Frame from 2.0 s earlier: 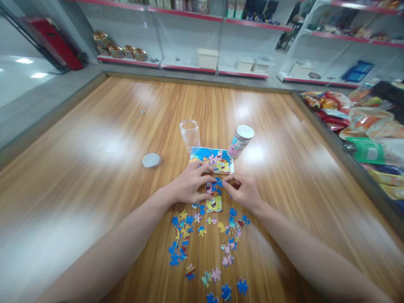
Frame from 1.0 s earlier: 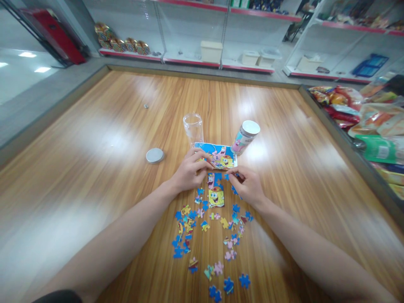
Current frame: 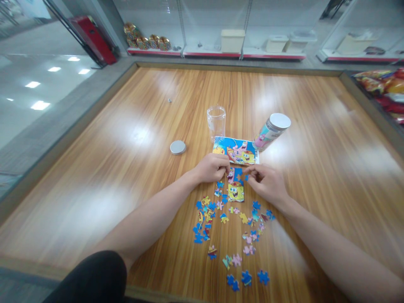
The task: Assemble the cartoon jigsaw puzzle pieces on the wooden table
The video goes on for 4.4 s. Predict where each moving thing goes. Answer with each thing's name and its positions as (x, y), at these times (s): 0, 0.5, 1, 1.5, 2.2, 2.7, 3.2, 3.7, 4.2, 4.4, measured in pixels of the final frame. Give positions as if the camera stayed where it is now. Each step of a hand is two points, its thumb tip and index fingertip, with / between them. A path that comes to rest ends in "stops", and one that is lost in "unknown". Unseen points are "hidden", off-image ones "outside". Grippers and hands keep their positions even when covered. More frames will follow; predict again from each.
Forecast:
blue and pink puzzle piece: (247, 174) (247, 173) (258, 173) stops
left hand: (222, 168)/(228, 175) (222, 168)/(228, 176) (223, 169)/(230, 175) (225, 169)/(232, 175) (235, 182)/(237, 179) (235, 181)/(237, 179) (234, 180)/(236, 179) (234, 180)/(235, 180) (237, 188)/(234, 179) (234, 185)/(233, 179)
right hand: (251, 177)/(245, 173) (251, 178)/(245, 173) (210, 236)/(214, 233) (202, 247)/(207, 240) (204, 242)/(206, 244) (205, 240)/(212, 236) (210, 237)/(212, 236) (210, 237)/(213, 239) (209, 237)/(211, 237) (217, 224)/(215, 225)

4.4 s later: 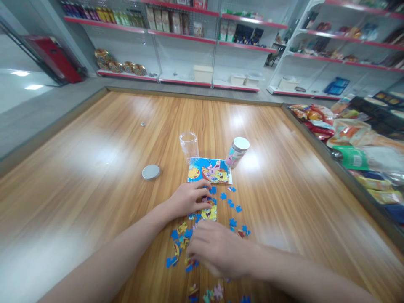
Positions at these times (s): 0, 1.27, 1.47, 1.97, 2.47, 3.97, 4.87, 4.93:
right hand: (195, 253)/(193, 255) (217, 193)/(214, 194) (216, 195)/(213, 195) (216, 194)/(214, 194) (217, 194)/(214, 194) (223, 197)/(212, 191) (219, 198)/(213, 192) (219, 198)/(212, 192)

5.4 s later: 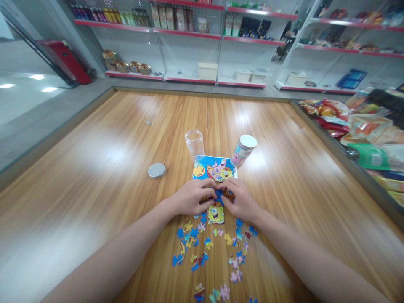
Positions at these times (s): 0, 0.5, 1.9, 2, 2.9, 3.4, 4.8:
left hand: (213, 202)/(216, 200) (213, 202)/(218, 199) (195, 178)/(202, 185) (197, 179)/(202, 187) (198, 181)/(204, 189) (201, 186)/(207, 193) (202, 195)/(209, 198)
right hand: (223, 197)/(218, 191) (223, 196)/(218, 191) (232, 186)/(229, 188) (232, 187)/(229, 188) (230, 191)/(227, 192) (222, 206)/(216, 207) (230, 206)/(224, 206)

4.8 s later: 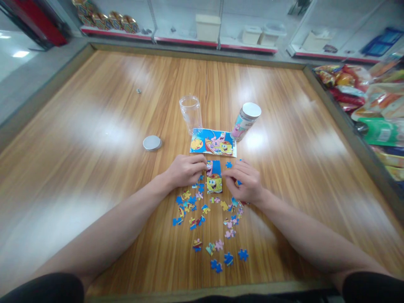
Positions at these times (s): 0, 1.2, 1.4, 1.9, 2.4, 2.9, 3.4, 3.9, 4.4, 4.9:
partly assembled SpongeBob puzzle section: (214, 178) (214, 178) (214, 178) (214, 177) (216, 185) (217, 191) (217, 194) stops
blue puzzle piece: (217, 165) (217, 165) (217, 165) (217, 165) (220, 172) (222, 178) (222, 180) stops
left hand: (200, 168)/(207, 171) (201, 170)/(211, 164) (205, 194)/(214, 174) (208, 222)/(219, 195) (203, 221)/(216, 203) (203, 225)/(216, 212) (203, 227)/(217, 214) (203, 229)/(218, 217) (202, 223)/(214, 203) (200, 221)/(216, 198)
right hand: (227, 178)/(222, 178) (234, 166)/(229, 164) (238, 190)/(231, 182) (239, 213)/(238, 214) (232, 235)/(231, 229) (233, 232)/(234, 231) (231, 232)/(227, 227) (229, 230)/(229, 231) (228, 230)/(228, 227) (233, 216)/(226, 208)

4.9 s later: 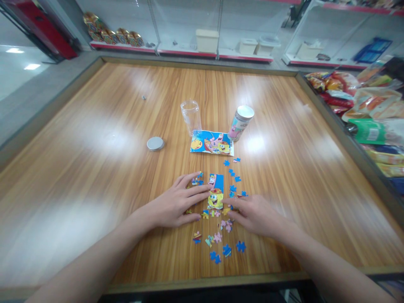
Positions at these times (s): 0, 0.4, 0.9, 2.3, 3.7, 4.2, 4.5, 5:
left hand: (199, 216)/(214, 193) (201, 216)/(214, 194) (202, 215)/(215, 194) (185, 195)/(192, 179) (198, 213)/(207, 202) (198, 210)/(208, 196) (197, 207)/(208, 193) (196, 206)/(209, 193)
right hand: (231, 211)/(224, 204) (232, 229)/(234, 221) (235, 222)/(235, 213) (237, 218)/(239, 216) stops

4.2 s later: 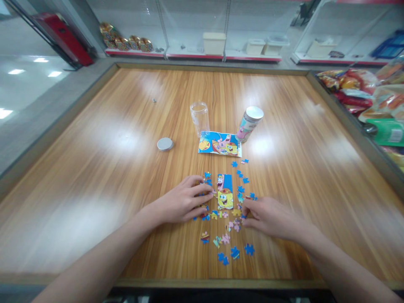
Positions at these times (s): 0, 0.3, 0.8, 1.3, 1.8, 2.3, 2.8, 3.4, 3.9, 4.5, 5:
blue and pink puzzle piece: (245, 161) (245, 161) (245, 161) (245, 161) (245, 161) (245, 161) (245, 161) (245, 161) (244, 162) (248, 174) (249, 176)
left hand: (206, 210)/(216, 196) (205, 207)/(216, 194) (204, 206)/(217, 193) (198, 204)/(210, 191) (207, 216)/(220, 203) (207, 217)/(221, 205) (210, 220)/(221, 205) (209, 220)/(221, 205) (209, 221)/(221, 206) (208, 223)/(221, 209) (208, 221)/(221, 210)
right hand: (245, 220)/(248, 218) (245, 221)/(248, 218) (245, 221)/(247, 217) (250, 207)/(251, 208) (256, 197)/(251, 194) (254, 200)/(248, 197) (250, 206)/(248, 205) (249, 207)/(249, 208) (247, 182)/(244, 164) (250, 177)/(248, 173) (251, 178)/(251, 176)

